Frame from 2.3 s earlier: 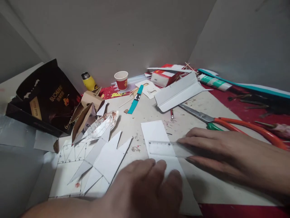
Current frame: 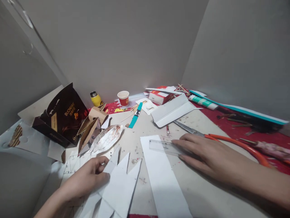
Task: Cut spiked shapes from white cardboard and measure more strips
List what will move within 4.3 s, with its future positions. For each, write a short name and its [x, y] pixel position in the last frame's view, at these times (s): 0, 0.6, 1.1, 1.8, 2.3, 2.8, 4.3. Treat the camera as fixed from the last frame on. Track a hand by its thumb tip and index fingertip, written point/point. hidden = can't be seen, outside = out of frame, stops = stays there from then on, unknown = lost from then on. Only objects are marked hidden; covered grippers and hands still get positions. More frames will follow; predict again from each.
white spiked cardboard cutout: [116, 188] [119, 174] [119, 178] [118, 184] stops
brown cardboard boat with canopy: [92, 119] [92, 119] [92, 119] [92, 117] [90, 114] [78, 103] [89, 119]
cardboard boat hull with printed white outside: [89, 136] [89, 136] [89, 136] [89, 136] [89, 136] [89, 136] [92, 120]
left hand: [107, 176]/[110, 165] [107, 169]/[107, 156] unknown
right hand: [181, 154]/[171, 146] [186, 151]/[176, 147] [187, 153]/[177, 149] [181, 153]/[169, 146] unknown

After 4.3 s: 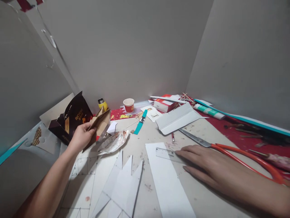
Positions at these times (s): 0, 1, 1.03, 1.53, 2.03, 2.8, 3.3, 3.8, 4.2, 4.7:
cardboard boat hull with printed white outside: [101, 124] [168, 160] [168, 160] [170, 163] [172, 175] [196, 183] [209, 169] [205, 174] [188, 187] [170, 167]
left hand: [97, 128]/[98, 128] [166, 160]/[164, 142] [166, 161]/[164, 142] [173, 174]/[168, 143] [171, 154]/[158, 133] [173, 141]/[174, 147] [174, 131]/[180, 149] [171, 141]/[172, 150] [182, 151]/[172, 148] [160, 151]/[160, 140]
right hand: [186, 164]/[175, 156] [188, 157]/[176, 136] [188, 158]/[176, 137] [185, 156]/[174, 133] [179, 159]/[167, 139] [178, 153]/[166, 148] unknown

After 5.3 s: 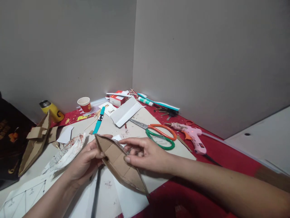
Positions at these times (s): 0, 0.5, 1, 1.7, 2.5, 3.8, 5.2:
cardboard boat hull with printed white outside: [121, 163] [120, 160] [122, 158] [122, 156] [111, 150] [109, 148] [109, 152]
left hand: [107, 155]/[112, 138] [107, 155]/[110, 137] [111, 149]/[112, 136] [112, 153]/[114, 139] [112, 152]/[111, 137] [108, 152]/[108, 140] [101, 151]/[105, 137]
right hand: [125, 160]/[117, 145] [127, 156]/[118, 144] [128, 151]/[120, 142] [128, 147]/[121, 140] [118, 159]/[113, 140] [114, 152]/[109, 139] [111, 142]/[106, 140]

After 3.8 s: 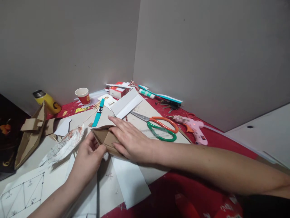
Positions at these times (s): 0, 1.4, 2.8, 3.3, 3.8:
cardboard boat hull with printed white outside: [110, 140] [110, 144] [108, 147] [110, 155] [113, 160]
brown leaf-shaped cardboard piece: hidden [111, 146] [111, 150] [115, 154] [117, 155]
left hand: [109, 144]/[108, 132] [101, 143]/[105, 128] [97, 137]/[100, 126] [99, 133]/[104, 124] [101, 135]/[107, 127]
right hand: [115, 144]/[110, 131] [112, 134]/[107, 132] [108, 135]/[108, 134] [104, 136]/[105, 139] [104, 135]/[107, 144]

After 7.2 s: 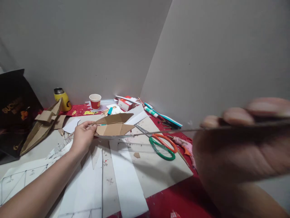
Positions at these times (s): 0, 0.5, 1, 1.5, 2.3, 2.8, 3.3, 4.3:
cardboard boat hull with printed white outside: [113, 126] [93, 117] [86, 111] stops
brown leaf-shaped cardboard piece: hidden [167, 145] [137, 166] [135, 174] [140, 168] [147, 167] [133, 168] [127, 170]
left hand: [100, 125]/[98, 124] [80, 108]/[80, 109] [89, 110]/[86, 100] [144, 174]/[121, 148] [135, 190]/[122, 156] unknown

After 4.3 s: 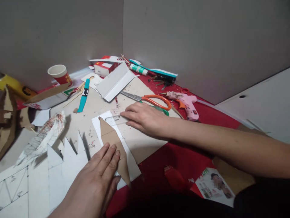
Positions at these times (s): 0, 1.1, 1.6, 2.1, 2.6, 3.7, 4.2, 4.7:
clear plastic ruler: [121, 120] [124, 109] [125, 111] [124, 112] [116, 112] [149, 131] [149, 131] [126, 115]
left hand: [117, 173]/[121, 153] [117, 170]/[118, 145] [119, 171]/[119, 144] [118, 170]/[114, 139] [117, 173]/[109, 133] stops
right hand: [126, 122]/[121, 116] [127, 116]/[123, 103] [127, 117]/[125, 109] [127, 117]/[126, 112] [122, 121]/[114, 114] [96, 116]/[97, 117] [108, 103]/[100, 97] [137, 123]/[134, 118]

